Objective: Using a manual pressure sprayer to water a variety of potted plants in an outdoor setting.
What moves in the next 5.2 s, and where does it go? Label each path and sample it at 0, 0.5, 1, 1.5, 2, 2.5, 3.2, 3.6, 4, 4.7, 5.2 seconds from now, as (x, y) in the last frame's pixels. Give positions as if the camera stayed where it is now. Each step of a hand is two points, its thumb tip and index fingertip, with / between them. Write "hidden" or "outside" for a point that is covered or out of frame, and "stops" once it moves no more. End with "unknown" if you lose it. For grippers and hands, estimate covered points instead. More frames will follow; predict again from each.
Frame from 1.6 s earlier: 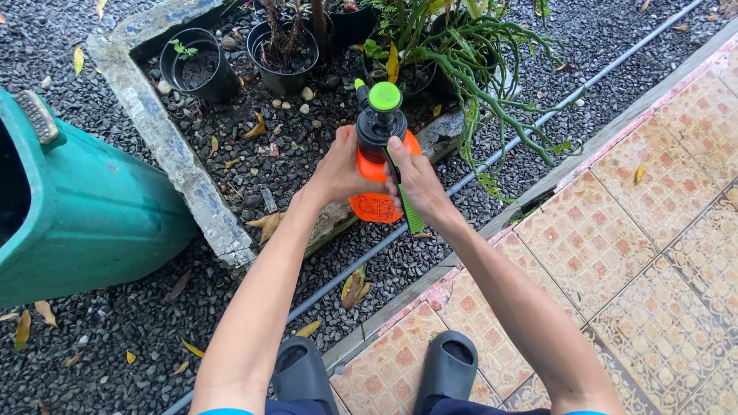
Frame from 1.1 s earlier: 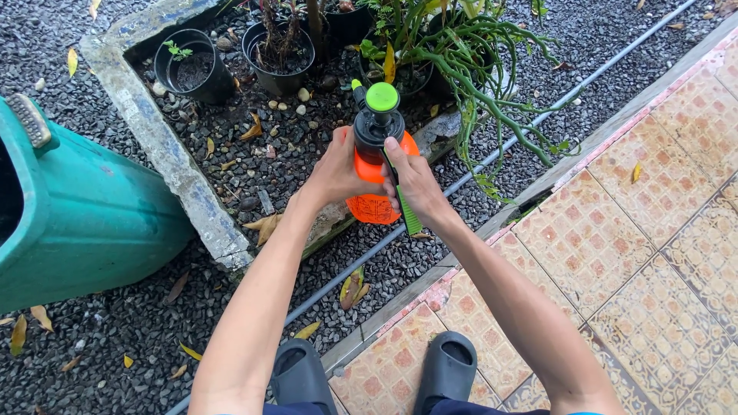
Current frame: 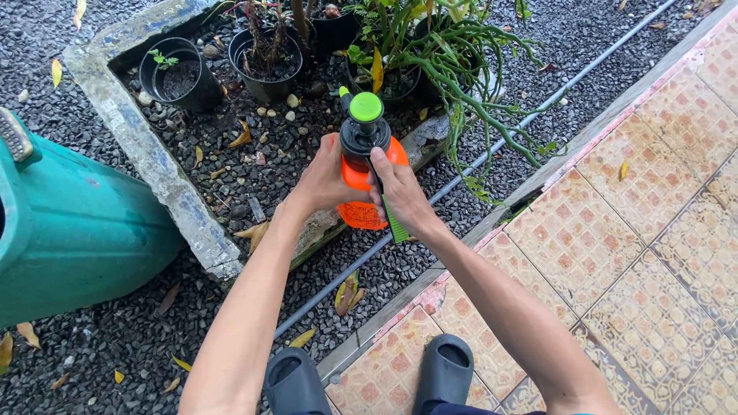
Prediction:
right hand: (375, 150)/(365, 187) (375, 153)/(366, 188) (376, 153)/(365, 189) (377, 153)/(365, 189) (382, 152)/(370, 188) (387, 149)/(374, 186) (387, 144)/(374, 181) stops

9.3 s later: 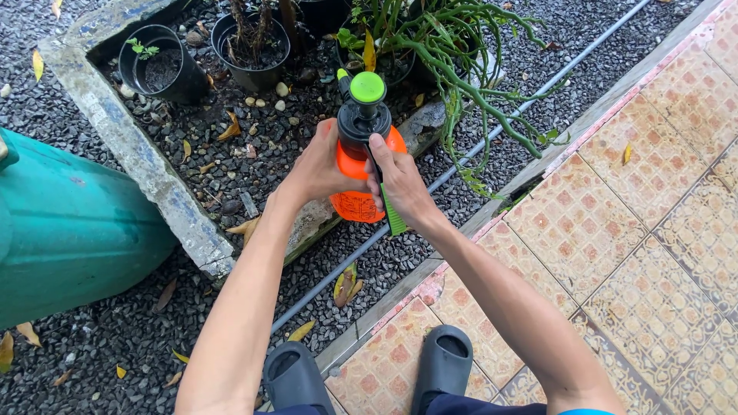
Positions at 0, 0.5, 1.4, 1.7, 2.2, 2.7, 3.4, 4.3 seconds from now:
orange pressure sprayer with black and green pump head: (366, 148) (365, 149) (365, 149) (367, 148) (366, 146) (367, 146) (369, 139) (380, 133)
left hand: (385, 187)/(360, 128) (383, 188)/(358, 129) (383, 188)/(359, 129) (383, 188)/(360, 129) (385, 187)/(361, 126) (385, 185)/(362, 127) (389, 180)/(364, 122) (395, 176)/(373, 118)
right hand: (375, 137)/(363, 176) (373, 139)/(362, 176) (374, 140)/(362, 177) (378, 137)/(364, 176) (374, 136)/(363, 174) (375, 136)/(364, 174) (372, 123)/(367, 174) (401, 116)/(379, 159)

